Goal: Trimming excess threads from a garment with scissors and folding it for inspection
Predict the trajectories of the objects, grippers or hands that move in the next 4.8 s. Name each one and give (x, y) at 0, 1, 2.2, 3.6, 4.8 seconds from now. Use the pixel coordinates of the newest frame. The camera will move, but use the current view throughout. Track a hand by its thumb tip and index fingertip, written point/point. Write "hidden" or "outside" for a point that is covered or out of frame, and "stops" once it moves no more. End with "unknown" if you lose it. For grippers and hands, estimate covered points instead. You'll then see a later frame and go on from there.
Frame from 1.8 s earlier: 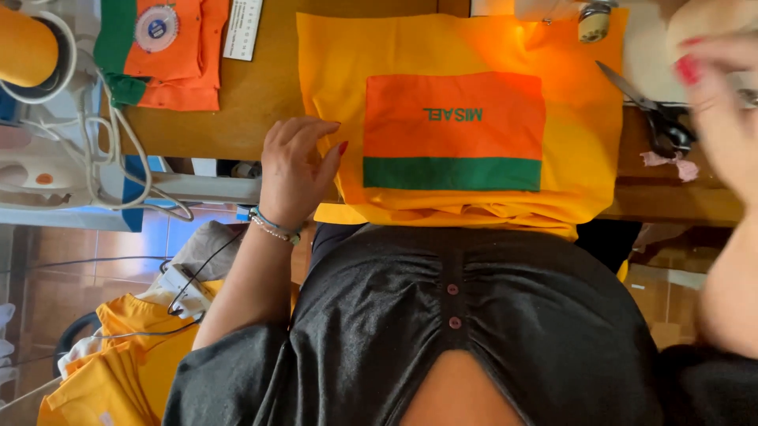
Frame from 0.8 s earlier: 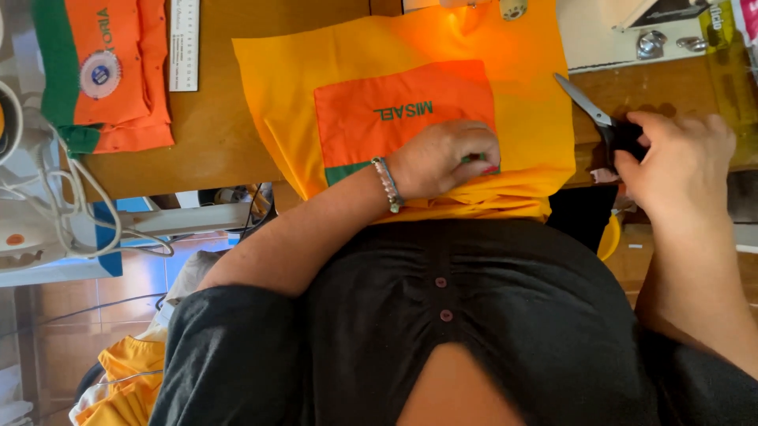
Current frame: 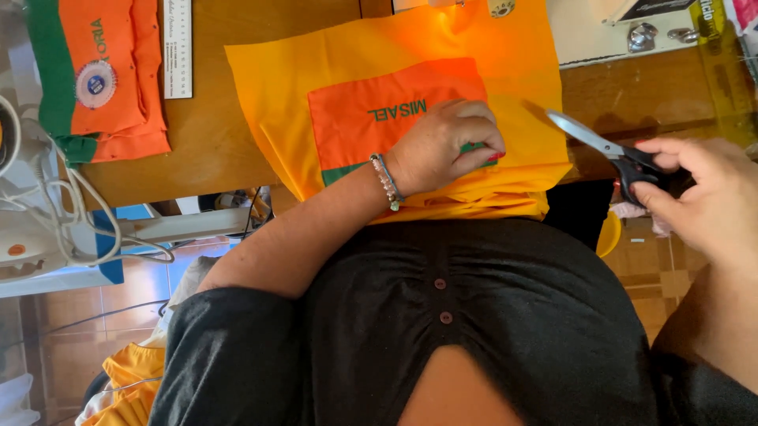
black-handled scissors: (621, 156) (551, 167) (562, 132) (519, 82) (490, 153)
left hand: (503, 150)/(496, 154) (505, 145)/(498, 147) (362, 150)/(365, 136) (483, 39)/(480, 32) (246, 231)/(243, 232)
right hand: (641, 185)/(645, 144) (582, 188)/(564, 156) (586, 165)/(584, 124) (536, 111)/(536, 68) (526, 171)/(513, 132)

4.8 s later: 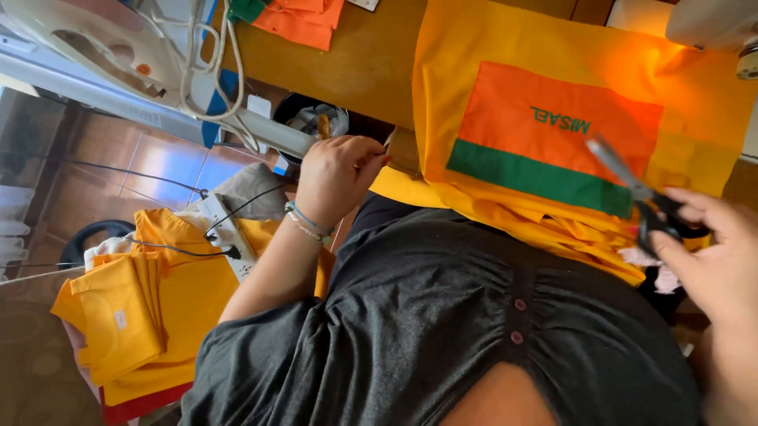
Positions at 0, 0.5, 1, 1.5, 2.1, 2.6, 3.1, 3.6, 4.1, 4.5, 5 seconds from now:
yellow sleeveless garment with orange and green pocket: (559, 140) (559, 140) (556, 133) (563, 142) (521, 265) (542, 243) (562, 284) (612, 169) (612, 167) (625, 177) (585, 181)
black-handled scissors: (646, 199) outside outside stops
left hand: (387, 155)/(380, 155) (436, 54)/(416, 11) (466, 2)/(448, 7) (466, 38)/(467, 40) (381, 164)/(408, 143) (437, 144)/(422, 147) (431, 134)/(424, 136) (446, 111)/(416, 64) (463, 103)/(444, 108) (489, 66)/outside (470, 116)/(475, 65)
right hand: (659, 233)/(673, 191) outside (722, 84)/(735, 83) (690, 141)/(708, 150) (704, 243)/(700, 225) (664, 251)/(664, 242) (729, 324)/(714, 316) (745, 189)/outside (736, 219)/outside outside (748, 204)/outside

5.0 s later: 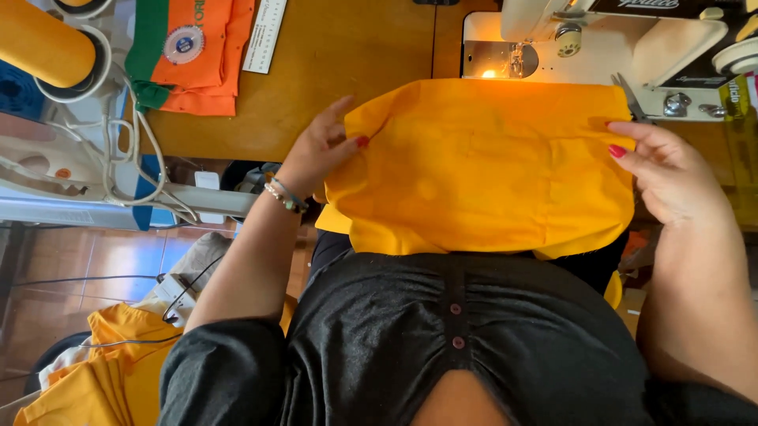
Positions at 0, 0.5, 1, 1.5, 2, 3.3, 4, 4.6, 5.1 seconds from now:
yellow sleeveless garment with orange and green pocket: (478, 168) (476, 153) (471, 150) (488, 160) (486, 153) (475, 153) stops
black-handled scissors: (632, 104) (632, 104) (651, 115) (693, 158) (632, 132) (650, 117) (516, 137) (516, 141) (543, 154)
left hand: (362, 139)/(355, 96) (343, 108)/(354, 67) (363, 90)/(356, 66) (519, 121)/(508, 113) (521, 109)/(527, 119) (494, 100)/(500, 101) (492, 95)/(488, 100) (490, 89)/(486, 96) (473, 97)/(473, 84)
right hand: (615, 151)/(615, 127) (603, 118)/(613, 70) (663, 158)/(656, 143) (681, 198)/(698, 168) (608, 177)/(620, 139) (644, 173)/(651, 130) (530, 173)/(524, 138) (529, 179)/(524, 140) (555, 196)/(557, 160)

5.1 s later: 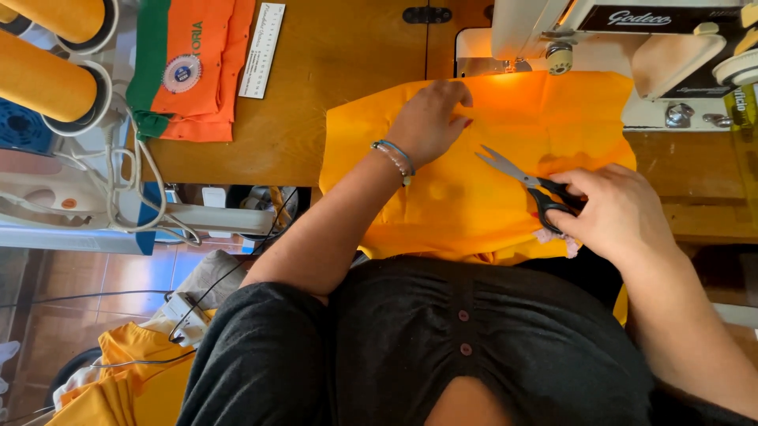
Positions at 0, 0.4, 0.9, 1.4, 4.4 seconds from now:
black-handled scissors: (533, 183) (537, 186) (532, 184) (449, 154) (664, 114)
left hand: (466, 120)/(465, 106) (455, 129)/(446, 127) (415, 117)/(426, 109) (378, 96)/(391, 85) (259, 208)/(244, 190)
right hand: (553, 217)/(553, 180) (555, 217)/(557, 182) (553, 216)/(554, 180) (474, 181)/(471, 143) (665, 168)/(673, 146)

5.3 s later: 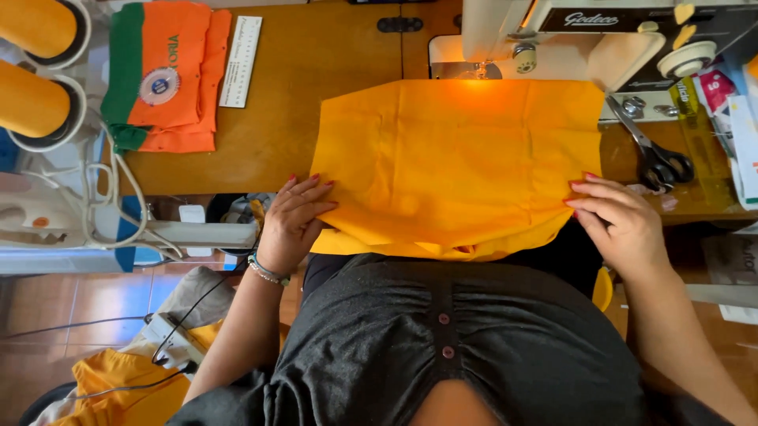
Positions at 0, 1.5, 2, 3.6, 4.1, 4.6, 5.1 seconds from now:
yellow sleeveless garment with orange and green pocket: (457, 168) (444, 250) (566, 295) hidden hidden (512, 167) (461, 177)
left hand: (319, 211)/(334, 206) (394, 227)/(395, 256) (393, 294)/(462, 239) unknown
right hand: (575, 206)/(569, 203) (501, 204)/(485, 202) (619, 334)/(578, 306) unknown

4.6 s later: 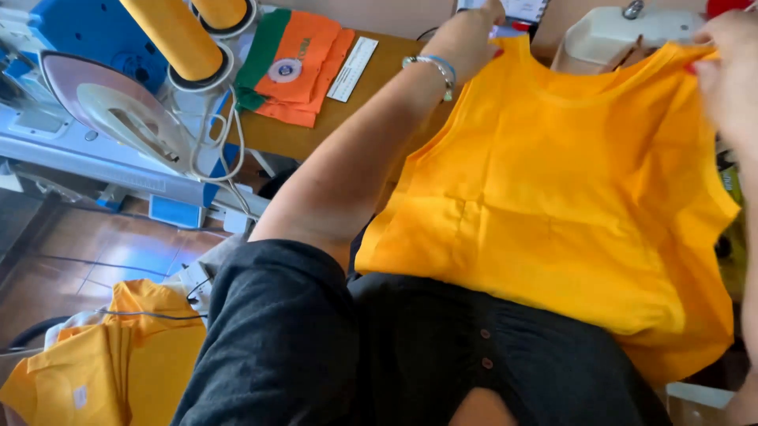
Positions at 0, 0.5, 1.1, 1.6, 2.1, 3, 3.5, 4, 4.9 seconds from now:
yellow sleeveless garment with orange and green pocket: (563, 207) (516, 203) (523, 198) stops
black-handled scissors: (683, 207) (683, 207) hidden hidden (683, 207) (690, 242) (518, 220) (435, 187) (438, 190)
left hand: (495, 50)/(497, 22) (428, 161)/(429, 144) (419, 143)/(416, 143) (390, 165)/(387, 159) (400, 166)/(399, 164) (399, 160)/(400, 164) (398, 167)/(398, 170) (399, 176)/(399, 175) (399, 180)/(398, 180)
right hand: (701, 58)/(698, 40) (470, 164)/(459, 139) (459, 177)/(461, 146) (459, 180)/(463, 150) (678, 233)/(676, 220) (694, 272)/(703, 237) (536, 248)/(515, 243) (451, 190)/(441, 196) (449, 195)/(441, 197)

